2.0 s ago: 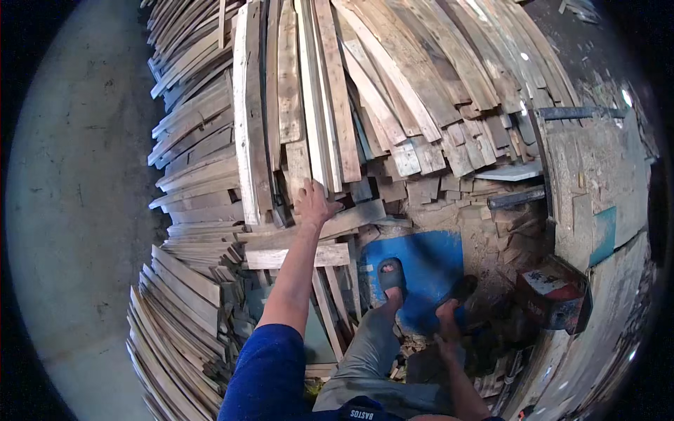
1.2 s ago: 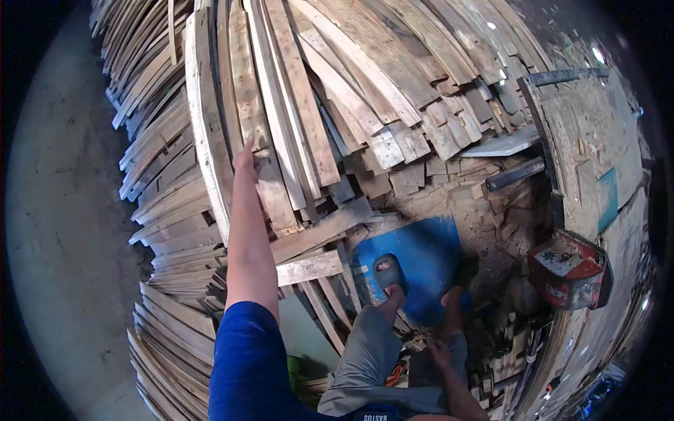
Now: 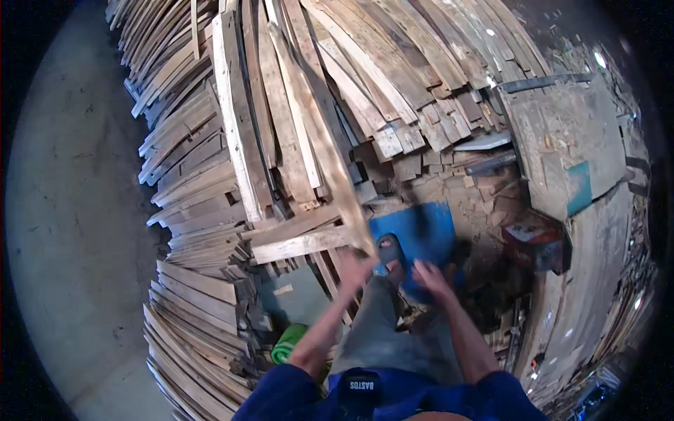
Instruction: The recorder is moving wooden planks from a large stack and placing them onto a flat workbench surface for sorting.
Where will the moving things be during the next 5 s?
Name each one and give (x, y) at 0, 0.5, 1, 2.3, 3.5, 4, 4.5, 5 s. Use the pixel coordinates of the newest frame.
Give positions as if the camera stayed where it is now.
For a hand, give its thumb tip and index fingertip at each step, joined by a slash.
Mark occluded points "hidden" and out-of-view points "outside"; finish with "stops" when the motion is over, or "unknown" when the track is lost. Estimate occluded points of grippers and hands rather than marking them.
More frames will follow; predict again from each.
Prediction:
light knotty narrow plank: (322, 145) (390, 209) (537, 315) (587, 339) (579, 277) (590, 325) (596, 303) (592, 301)
left hand: (377, 256)/(365, 252) (407, 287)/(397, 270) (532, 299)/(529, 246) (586, 328)/(588, 306) (584, 310)/(586, 300) (587, 283)/(595, 266) (591, 286)/(597, 268) (594, 290)/(601, 270)
right hand: (416, 263)/(412, 271) (455, 264)/(462, 266) (540, 351)/(536, 352) (570, 339)/(584, 335) (563, 329)/(575, 322) (571, 325)/(574, 324) (577, 314)/(579, 319) (576, 314)/(578, 321)

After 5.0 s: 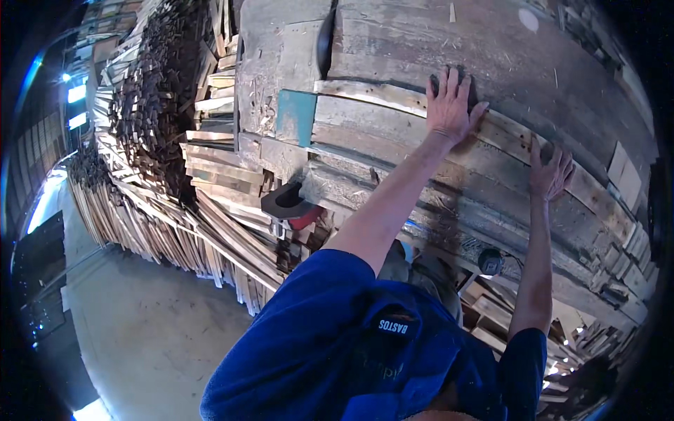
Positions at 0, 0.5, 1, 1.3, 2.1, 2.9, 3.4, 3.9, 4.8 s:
light knotty narrow plank: (492, 126) (486, 128) (535, 139) (532, 141) (511, 136) (376, 189) (390, 179) (31, 149) hidden
left hand: (488, 105)/(465, 75) (483, 106)/(461, 73) (478, 93)/(457, 61) (473, 95)/(451, 65) (466, 99)/(446, 74) (447, 239)/(459, 231) (402, 270)/(414, 275) (62, 226)/(64, 194) (340, 315)/(349, 318)
right hand: (535, 144)/(557, 141) (531, 141)/(555, 142) (539, 134)/(560, 133) (534, 135)/(555, 133) (528, 143)/(548, 138) (472, 221)/(479, 210) (456, 314)/(467, 314) (129, 137)/(145, 108) (271, 227)/(273, 203)

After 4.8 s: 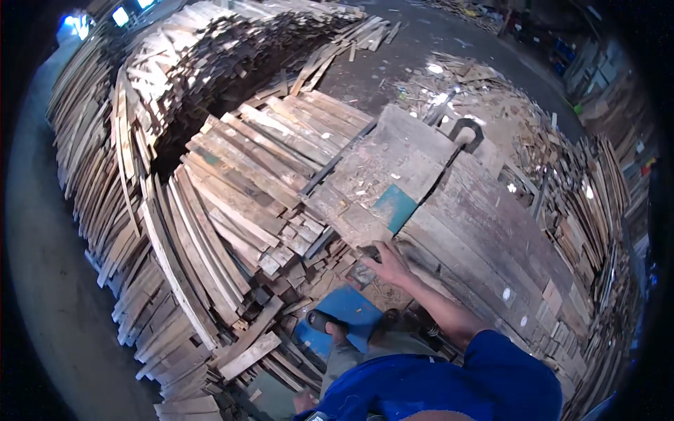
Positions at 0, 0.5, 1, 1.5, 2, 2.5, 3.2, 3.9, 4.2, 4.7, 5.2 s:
brown weathered plank: (190, 247) (190, 247) (190, 247) (190, 247) (190, 247) (192, 257) (193, 257) (241, 279) (240, 283) (233, 159) (461, 268)
left hand: (309, 381)/(314, 386) (272, 323)/(271, 328) (245, 306)/(240, 315) (246, 303)/(236, 315) (245, 302)/(237, 313) (215, 302)/(211, 306) (203, 300)/(205, 303) (335, 326)/(343, 327) (254, 307)/(264, 303) (286, 185)/(288, 181) (465, 255)/(442, 248)
right hand: (368, 258)/(376, 242) (372, 238)/(385, 243) (380, 235)/(397, 238) (388, 236)/(402, 238) (385, 234)/(398, 237) (389, 233)/(404, 240) (388, 236)/(405, 244) (277, 292)/(289, 289) (295, 302)/(307, 306) (365, 271)/(363, 268) (525, 280)/(538, 272)

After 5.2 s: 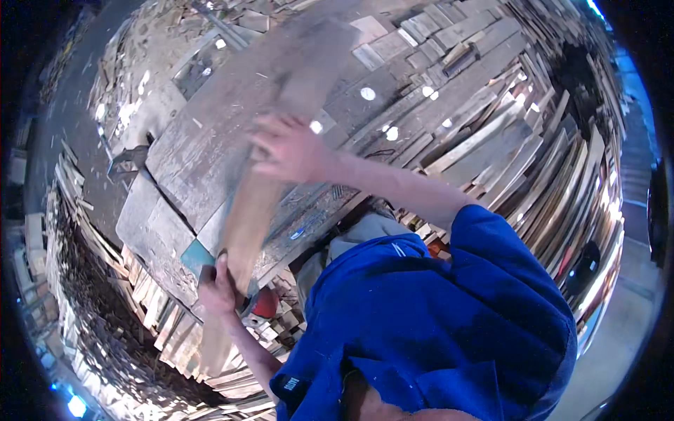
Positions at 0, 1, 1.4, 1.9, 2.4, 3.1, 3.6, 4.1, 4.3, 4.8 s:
brown weathered plank: (269, 174) (287, 171) (290, 170) (245, 154) (250, 155) (250, 117) (232, 130) (252, 180) (252, 190) (278, 178)
short brown wood offcut: hidden hidden hidden hidden hidden hidden hidden (185, 247) (191, 257) (180, 291)
left hand: (223, 256)/(219, 274) (250, 199)/(237, 207) (281, 201)/(256, 193) (262, 170)/(240, 168) (260, 166)/(242, 164) (233, 152)/(215, 153) (235, 145)/(216, 140) (209, 213)/(190, 209) (188, 261)/(173, 255) (187, 301)/(183, 307)
right hand: (259, 169)/(253, 136) (312, 153)/(315, 127) (316, 149)/(318, 125) (296, 114)/(302, 93) (294, 107)/(303, 86) (261, 93)/(276, 74) (270, 85)/(280, 67) (310, 113)/(318, 96) (312, 127)/(320, 114) (316, 135)/(322, 127)

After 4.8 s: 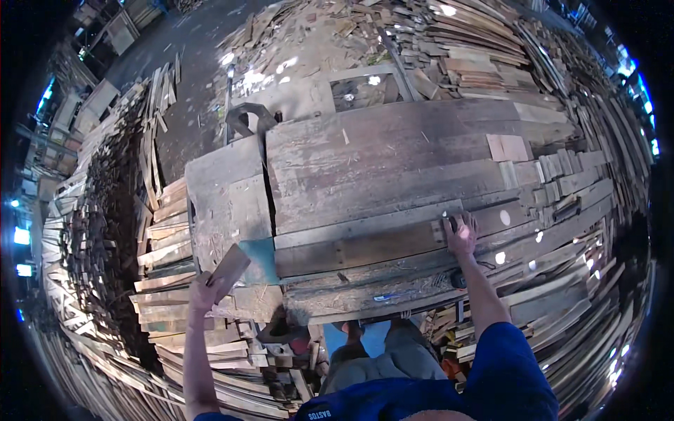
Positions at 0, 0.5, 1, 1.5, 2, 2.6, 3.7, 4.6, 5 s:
brown weathered plank: (405, 241) (402, 241) (349, 256) (360, 272) (247, 280) hidden hidden hidden hidden
wide pale tapered plank: hidden hidden (196, 342) (196, 342) (196, 342) (196, 342) (212, 337) (209, 366) (220, 404)
left hand: (227, 286)/(217, 287) (213, 104)/(231, 104) (400, 310)/(404, 304) (393, 309)/(396, 304) (280, 339)/(282, 328) (319, 396)/(325, 394) (244, 325)/(253, 322) (256, 371)/(262, 372) (303, 405)/(310, 399)
right hand: (447, 222)/(455, 217) (443, 219)/(451, 208) (436, 258)/(438, 252) (491, 316)/(499, 306) (400, 365)/(404, 349) (259, 321)/(260, 302) (270, 318)/(278, 316) (274, 315)/(281, 310) (264, 373)/(264, 356)

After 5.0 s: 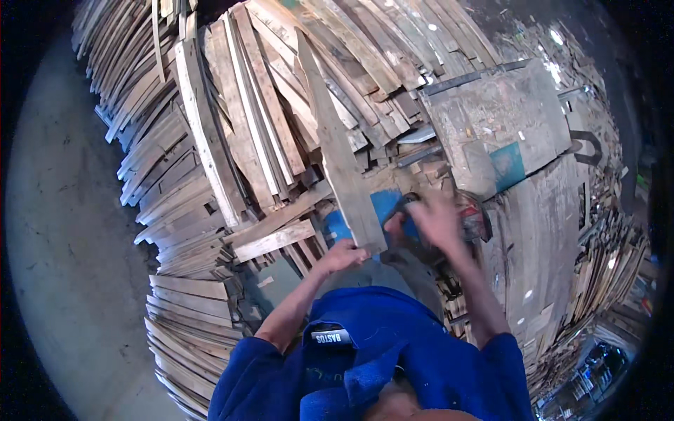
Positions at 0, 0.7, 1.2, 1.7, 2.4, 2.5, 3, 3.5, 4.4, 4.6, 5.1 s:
wide pale tapered plank: (339, 158) (390, 167) (421, 194) (468, 273) (535, 287) (536, 286) (530, 287) (526, 287) (537, 282) (544, 280) (544, 279)
left hand: (367, 252)/(368, 252) (399, 220)/(389, 228) (382, 194)/(374, 196) (459, 245)/(453, 212) (530, 272)/(533, 254) (531, 272)/(534, 255) (525, 273)/(526, 253) (522, 275)/(522, 257) (509, 274)/(522, 263) (511, 280)/(523, 267) (513, 284)/(522, 269)
right hand: (420, 206)/(431, 195) (427, 214)/(421, 206) (449, 236)/(451, 235) (492, 308)/(490, 301) (531, 305)/(537, 305) (532, 302)/(538, 303) (527, 303)/(532, 305) stops

